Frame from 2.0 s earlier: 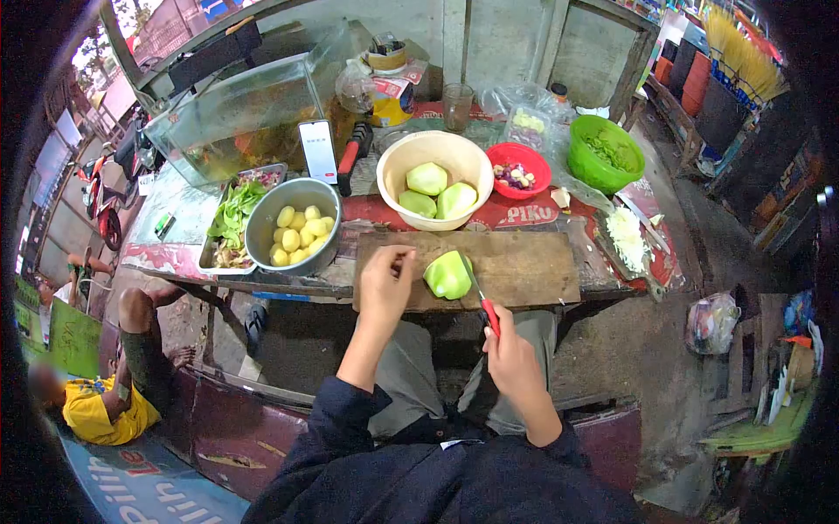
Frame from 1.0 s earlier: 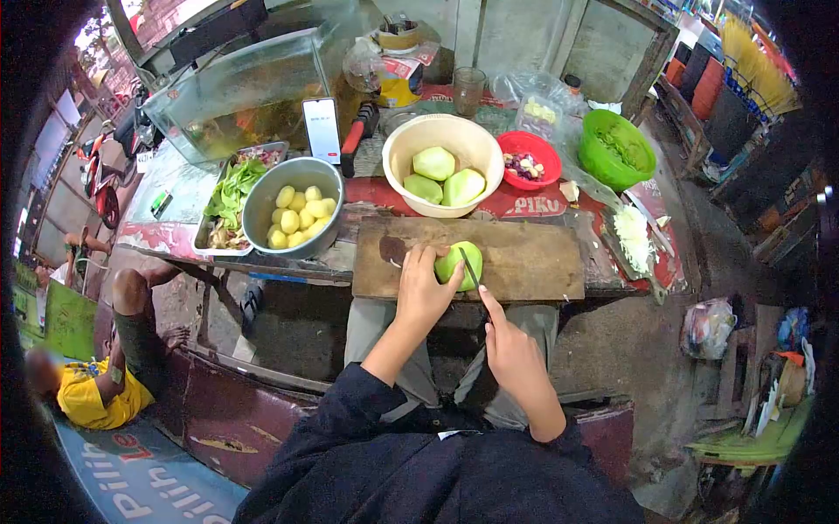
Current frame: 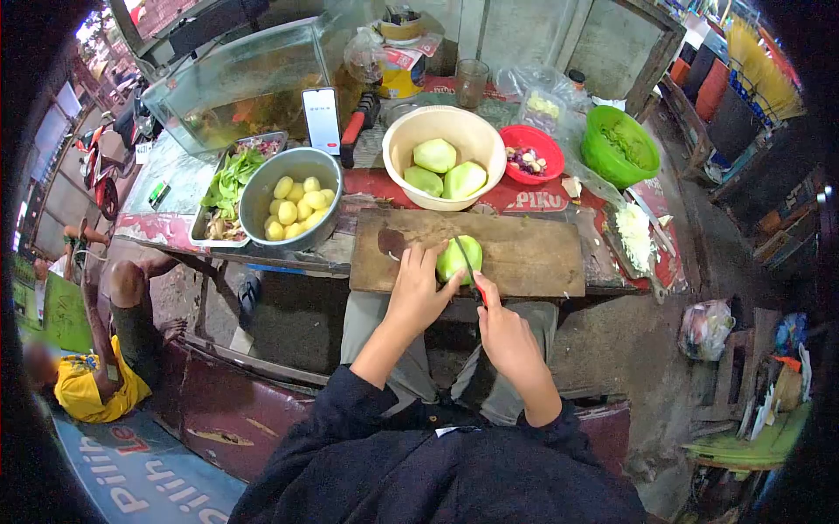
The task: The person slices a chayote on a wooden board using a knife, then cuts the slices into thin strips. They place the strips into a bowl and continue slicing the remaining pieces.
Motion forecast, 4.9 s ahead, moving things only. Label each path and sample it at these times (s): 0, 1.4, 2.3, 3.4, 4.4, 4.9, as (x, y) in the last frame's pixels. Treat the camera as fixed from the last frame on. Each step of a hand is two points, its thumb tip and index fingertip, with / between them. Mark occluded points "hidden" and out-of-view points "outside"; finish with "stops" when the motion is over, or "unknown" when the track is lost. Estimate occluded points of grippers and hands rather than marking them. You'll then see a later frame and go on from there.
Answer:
red-handled knife: (472, 274) (470, 278) (472, 293) (501, 283) (473, 286) (472, 282)
left hand: (457, 273)/(443, 245) (458, 283)/(443, 244) (460, 285)/(444, 246) (459, 261)/(449, 239) stops
right hand: (482, 309)/(482, 274) (476, 311)/(476, 280) (479, 329)/(479, 287) (506, 315)/(513, 276) (471, 324)/(483, 283) (470, 314)/(480, 273)

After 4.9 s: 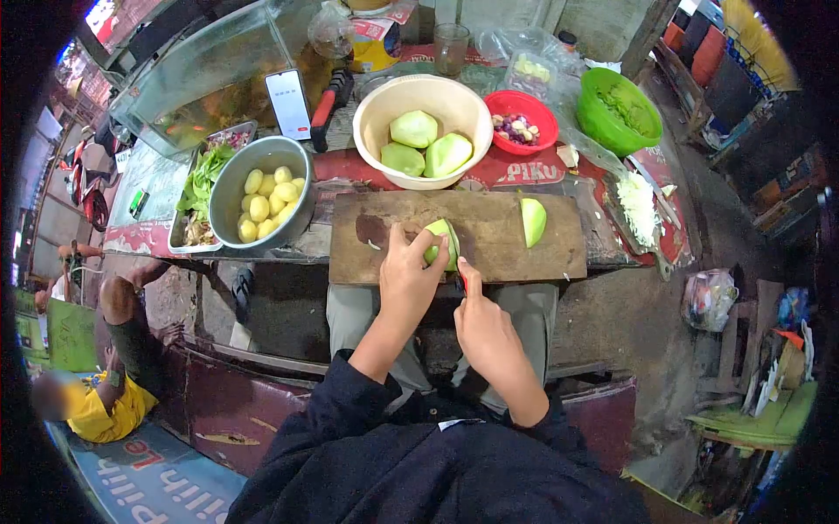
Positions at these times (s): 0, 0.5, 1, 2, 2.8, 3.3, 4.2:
red-handled knife: (460, 270) (472, 309) (468, 282) (464, 286) (468, 282) (460, 269) (476, 299)
right hand: (460, 305)/(468, 259) (480, 356)/(486, 313) (472, 325)/(480, 276) (467, 333)/(474, 289) (476, 326)/(479, 278) (460, 301)/(466, 257) (483, 334)/(486, 292)

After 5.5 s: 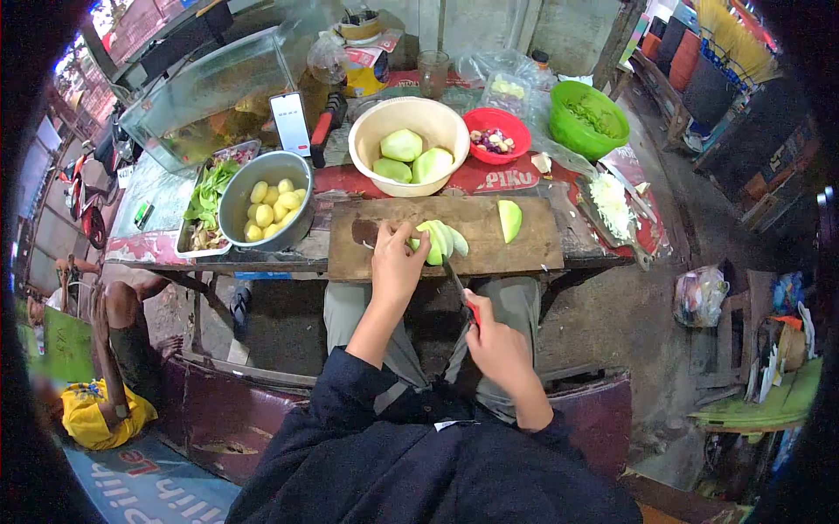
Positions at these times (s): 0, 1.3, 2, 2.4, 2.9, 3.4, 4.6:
red-handled knife: (463, 292) (547, 214) (541, 206) stops
kitchen knife with pale handle: (632, 193) (632, 193) (628, 183) (636, 188) (471, 259) (444, 252) (441, 253)
right hand: (472, 331)/(473, 294) (545, 227)/(554, 204) (643, 199)/(644, 194) (647, 199)/(655, 199) (487, 307)/(489, 267) (459, 321)/(456, 275) (457, 313)/(457, 273)

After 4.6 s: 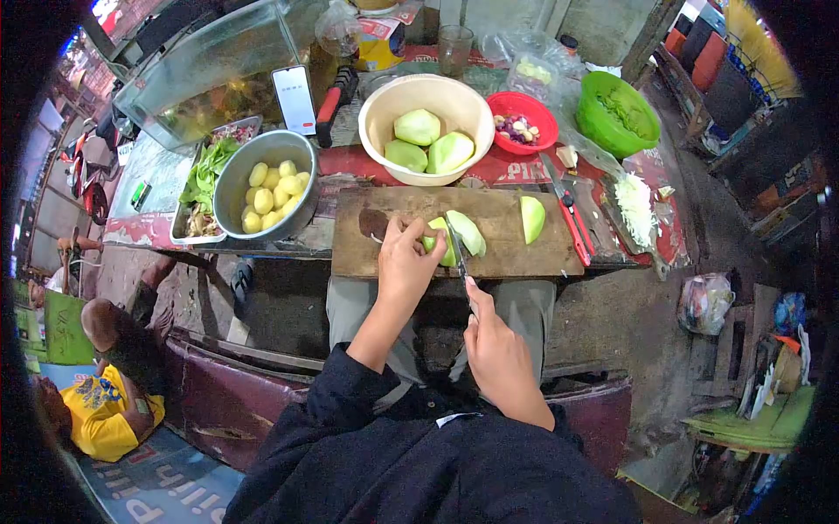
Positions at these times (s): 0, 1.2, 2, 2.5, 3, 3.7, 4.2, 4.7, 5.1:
kitchen knife with pale handle: (460, 261) (456, 247) (461, 265) (452, 250) (462, 274) (456, 274) (452, 267) (444, 249) (446, 256)
right hand: (472, 323)/(475, 280) (460, 290)/(465, 256) (473, 314)/(475, 279) (461, 287)/(464, 256) (473, 313)/(475, 280) (476, 317)/(477, 282) (470, 306)/(471, 274) (460, 282)/(463, 252) (460, 292)/(463, 264)

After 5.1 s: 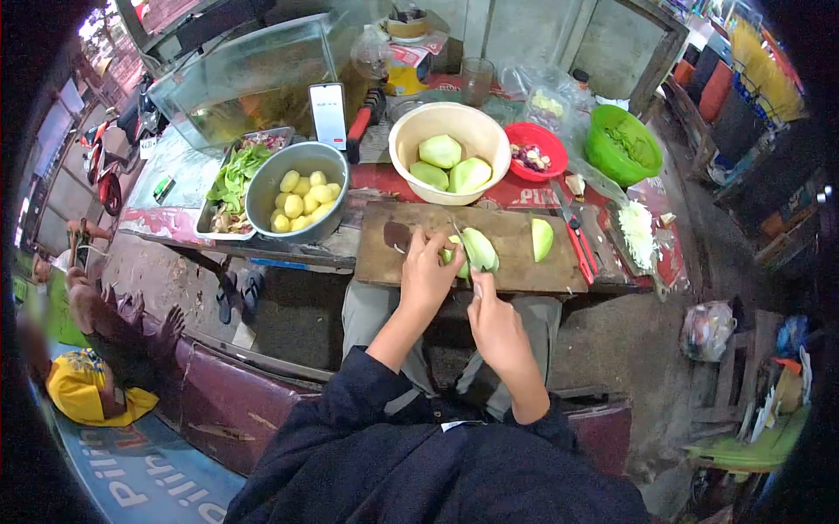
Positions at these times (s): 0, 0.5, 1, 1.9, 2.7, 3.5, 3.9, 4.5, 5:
kitchen knife with pale handle: (468, 261) (481, 307) (478, 281) (467, 259) (486, 282) (474, 277) (464, 255) (474, 297) (477, 289)
right hand: (474, 301)/(479, 275) (493, 346)/(496, 317) (487, 325)/(491, 295) (469, 291)/(476, 266) (500, 331)/(501, 300) (483, 321)/(486, 292) (471, 291)/(475, 264) (481, 331)/(484, 306) (491, 323)/(491, 299)

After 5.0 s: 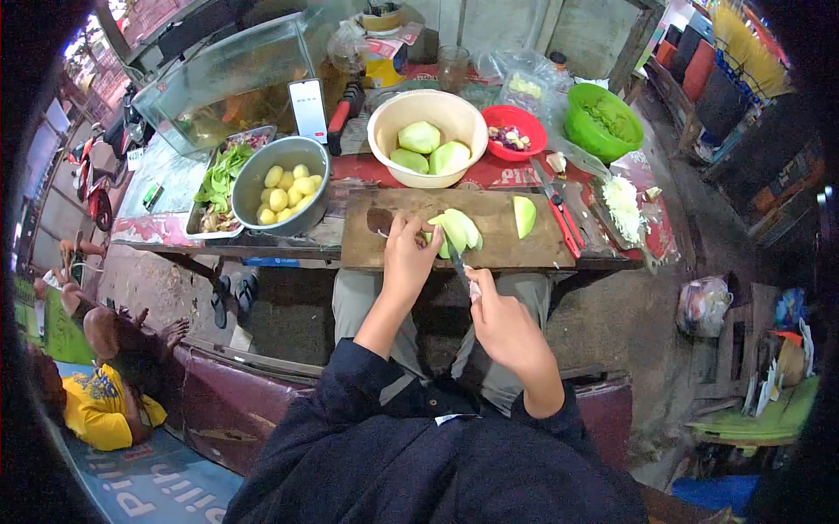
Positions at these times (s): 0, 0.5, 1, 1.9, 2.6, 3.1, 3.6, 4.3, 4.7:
kitchen knife with pale handle: (460, 266) (446, 232) (464, 244) (451, 242) (447, 237) (447, 239) (449, 245) (442, 232) (449, 264)
right hand: (477, 299)/(476, 275) (453, 274)/(458, 244) (479, 277)/(487, 251) (465, 281)/(472, 273) (456, 276)/(462, 266) (454, 278)/(462, 278) (459, 287)/(466, 281) (446, 270)/(455, 264) (452, 295)/(461, 291)

